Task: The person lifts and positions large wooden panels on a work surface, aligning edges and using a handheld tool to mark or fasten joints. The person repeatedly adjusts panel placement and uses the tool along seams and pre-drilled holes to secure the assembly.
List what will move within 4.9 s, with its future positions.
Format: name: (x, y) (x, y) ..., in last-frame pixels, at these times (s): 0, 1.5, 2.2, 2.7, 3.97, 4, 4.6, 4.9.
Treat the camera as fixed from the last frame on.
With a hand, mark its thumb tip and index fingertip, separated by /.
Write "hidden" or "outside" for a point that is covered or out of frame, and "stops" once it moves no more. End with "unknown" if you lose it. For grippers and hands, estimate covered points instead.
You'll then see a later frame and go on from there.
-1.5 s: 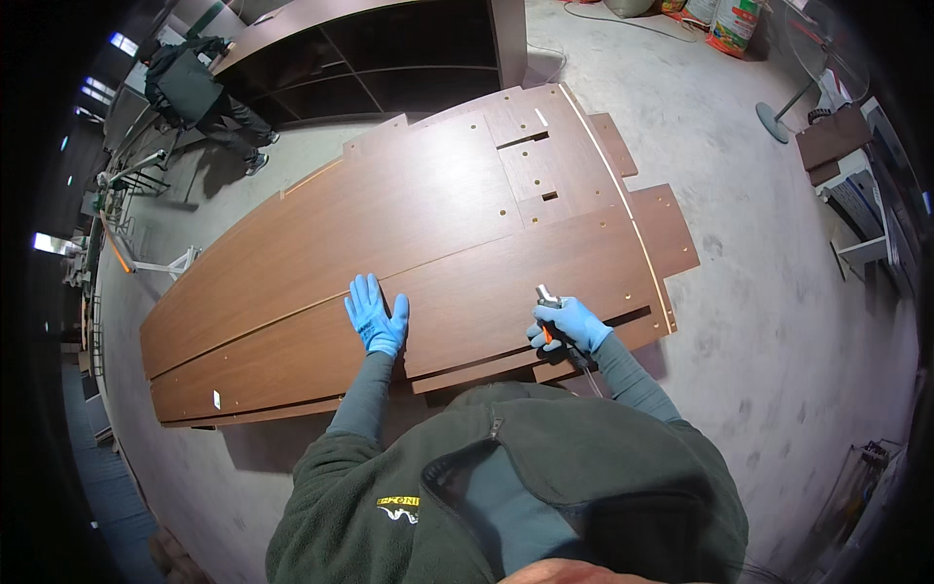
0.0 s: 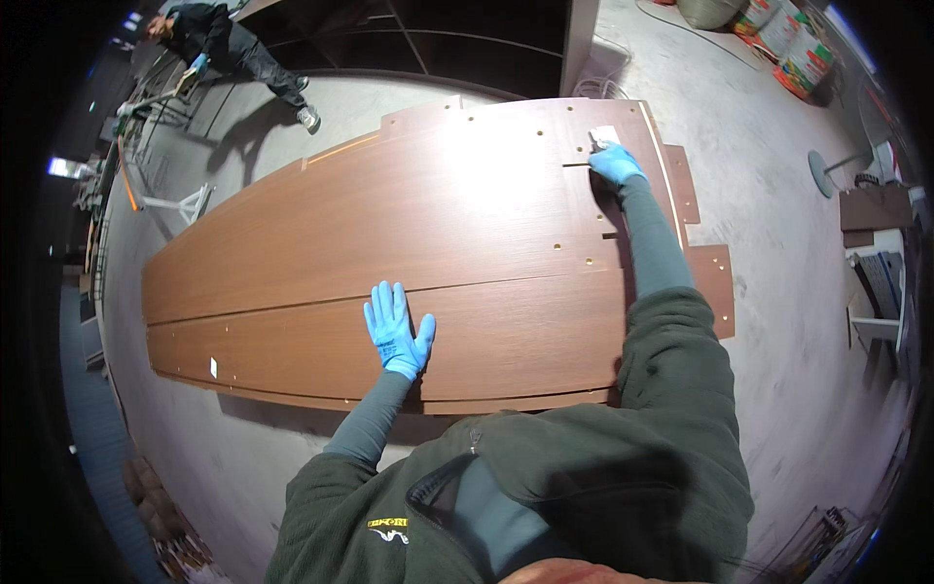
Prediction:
air blow gun with orange trigger: (600, 149) (678, 314) (633, 377) (615, 240) (490, 333) stops
small short wooden panel: hidden (644, 188) (644, 188) (644, 188) (721, 314) (717, 320) (697, 338) (693, 338)
left hand: (429, 317)/(395, 283) (426, 312)/(395, 280) (421, 309)/(392, 277) (462, 309)/(438, 273) (485, 296)/(494, 310) (486, 295)/(494, 310) (480, 287)/(489, 305) (480, 290)/(487, 305)
right hand: (595, 158)/(594, 152) (668, 333)/(674, 338) (624, 372)/(618, 372) (602, 259)/(605, 248) (694, 344)/(729, 327) (691, 361)/(725, 344) (660, 381)/(698, 354) (660, 385)/(692, 360)

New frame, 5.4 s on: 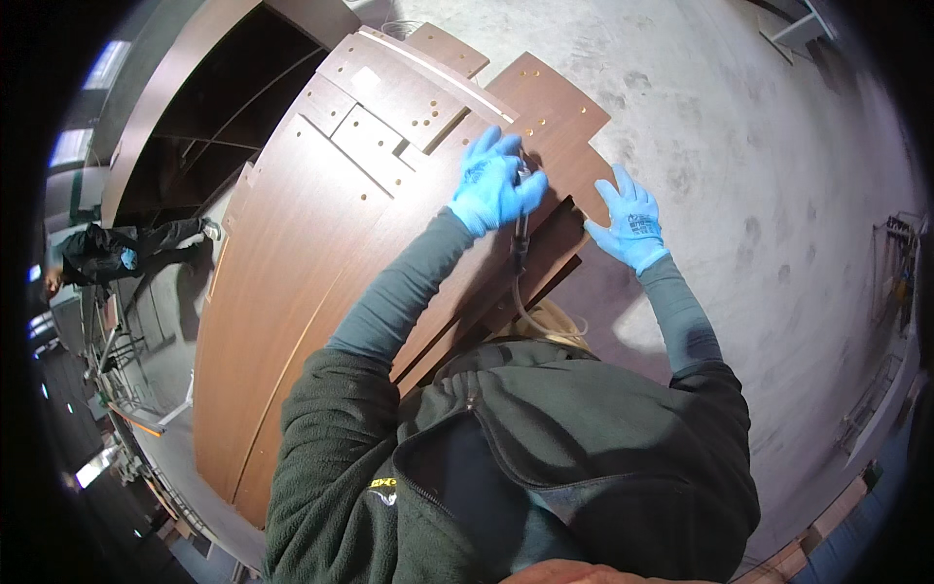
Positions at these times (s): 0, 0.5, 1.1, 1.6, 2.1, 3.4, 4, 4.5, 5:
air blow gun with orange trigger: (521, 197) (525, 206) (526, 205) (529, 205) (520, 193) (535, 248) (502, 221) (441, 133) (393, 72)
small short wooden panel: (574, 168) (594, 180) (619, 225) (602, 262) (559, 235) (539, 227) stops
left hand: (536, 182)/(515, 187) (543, 178)/(519, 173) (550, 183)/(520, 184) (554, 178)/(519, 174) (540, 163)/(512, 167) (487, 192)/(470, 150) (489, 224)/(468, 166) (415, 124)/(396, 94) (416, 125)/(397, 95)
right hand: (592, 224)/(600, 183) (605, 239)/(618, 204) (630, 292)/(645, 257) (622, 320)/(631, 283) (557, 251)/(585, 214) (533, 251)/(518, 257) (481, 191)/(503, 239) (421, 117)/(447, 142) (380, 68)/(386, 82)

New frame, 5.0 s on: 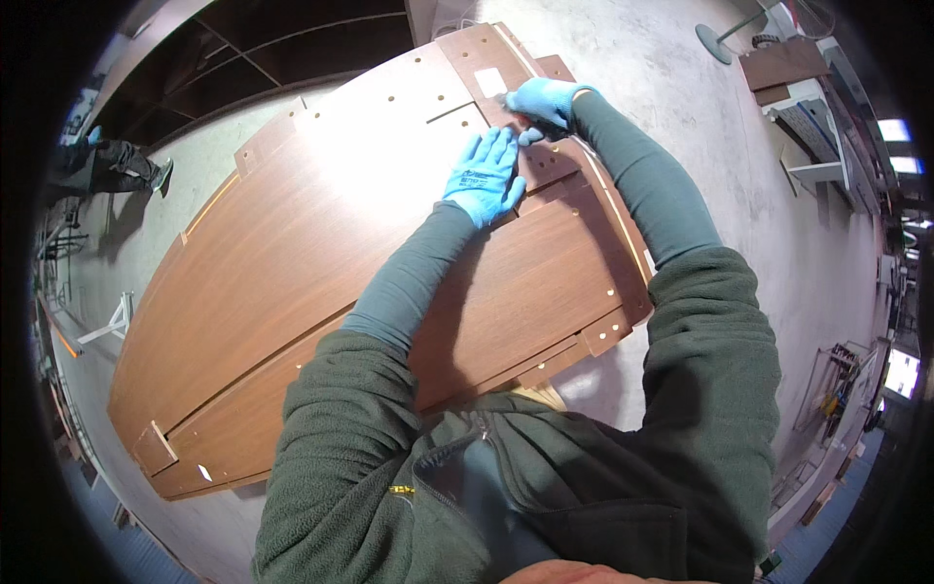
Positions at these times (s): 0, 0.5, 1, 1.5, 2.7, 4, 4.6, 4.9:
air blow gun with orange trigger: (525, 114) (541, 143) (610, 150) (603, 383) (374, 450) (193, 430) (197, 440) (181, 455)
left hand: (521, 180)/(512, 136) (525, 178)/(517, 136) (510, 179)/(505, 136) (496, 183)/(496, 142) (367, 484)/(340, 479) (235, 513)/(229, 512) (166, 477)/(162, 475) (171, 474)/(162, 468)
right hand: (514, 102)/(513, 120) (540, 158)/(560, 164) (598, 149)/(596, 162) (608, 381)/(584, 370) (357, 450)/(370, 448) (197, 436)/(198, 434) (200, 447)/(202, 439) (185, 462)/(183, 455)

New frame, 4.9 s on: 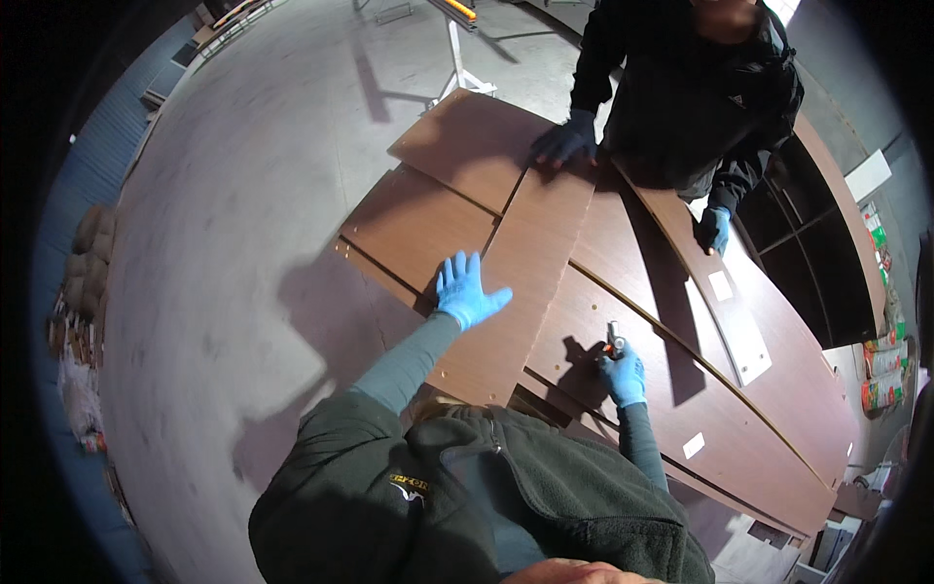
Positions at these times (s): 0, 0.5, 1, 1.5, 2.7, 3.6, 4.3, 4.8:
air blow gun with orange trigger: (611, 346) (494, 274) (455, 221) (530, 312) (492, 245) (536, 144) (465, 117) (389, 234)
wide wooden plank: (518, 277) (497, 237) (436, 190) (431, 184) (419, 181) stops
narrow wooden plank with white label: (700, 263) (700, 263) (700, 263) (537, 236) (457, 204) stops
left hand: (508, 295)/(471, 253) (407, 292)/(394, 290) (358, 247)/(350, 250) (350, 243)/(346, 246) (358, 236)/(342, 207) (436, 253)/(418, 209) (441, 259)/(423, 208) (437, 238)/(418, 202)
right hand: (604, 356)/(609, 349) (490, 282)/(492, 271) (441, 230)/(446, 226) (515, 317)/(541, 321) (474, 255)/(479, 256) (521, 138)/(537, 148) (449, 123)/(463, 122) (383, 242)/(396, 236)

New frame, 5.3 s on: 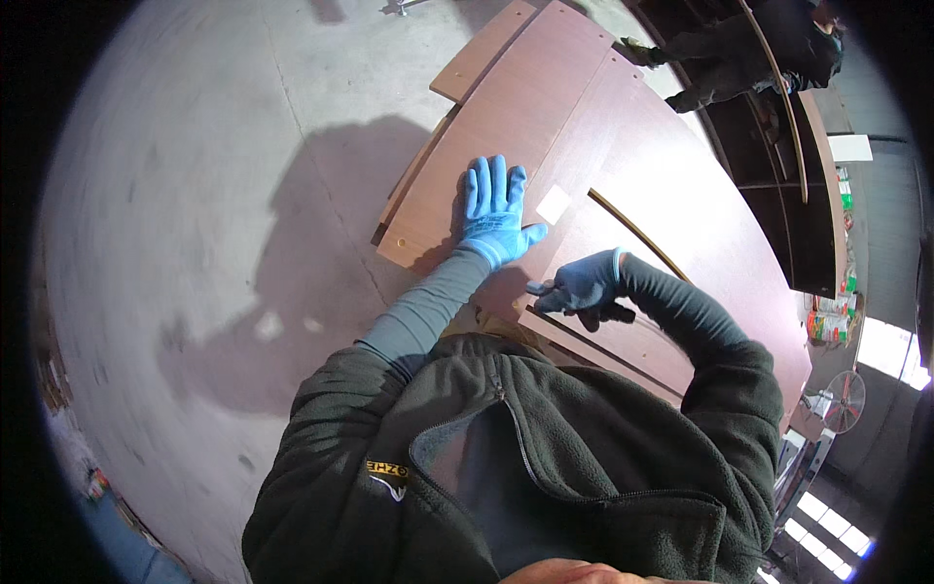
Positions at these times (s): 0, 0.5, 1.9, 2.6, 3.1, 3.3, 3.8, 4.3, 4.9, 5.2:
air blow gun with orange trigger: (552, 293) (529, 297) (645, 328) (584, 287) (584, 311) (630, 263) (591, 155) (439, 206) (505, 95) (529, 53)
right hand: (576, 314)/(562, 295) (516, 310)/(531, 329) (636, 320)/(631, 342) (588, 322)/(570, 291) (596, 338)/(573, 315) (637, 308)/(617, 259) (583, 195)/(572, 151) (420, 218)/(461, 223) (487, 107)/(508, 101) (522, 60)/(540, 56)

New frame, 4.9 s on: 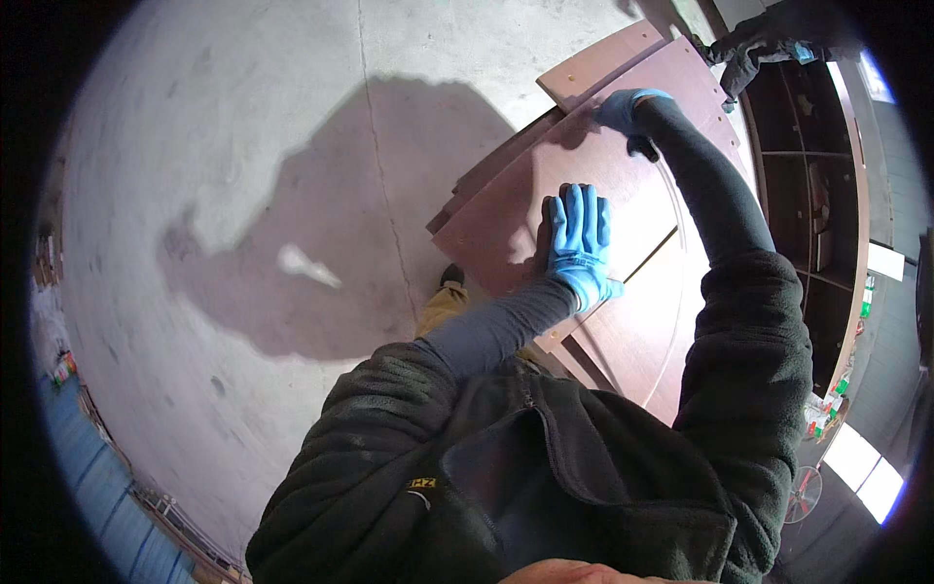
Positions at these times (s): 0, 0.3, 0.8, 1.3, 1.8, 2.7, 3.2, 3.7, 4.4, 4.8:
air blow gun with orange trigger: (609, 117) (644, 82) (617, 102) (633, 225) (654, 267) (632, 359) (630, 357) (631, 358) (676, 327) (695, 242)
left hand: (619, 285)/(598, 197) (619, 289)/(600, 206) (617, 288)/(598, 203) (616, 288)/(599, 199) (610, 280)/(594, 193) (593, 262)/(576, 173) unknown
right hand: (589, 122)/(609, 122) (635, 87)/(652, 88) (603, 115)/(617, 113) (629, 244)/(640, 240) (638, 275)/(642, 279) (628, 361)/(609, 358) (628, 356)/(610, 362) (631, 353)/(613, 362) (653, 355)/(668, 311) (684, 271)/(692, 234)

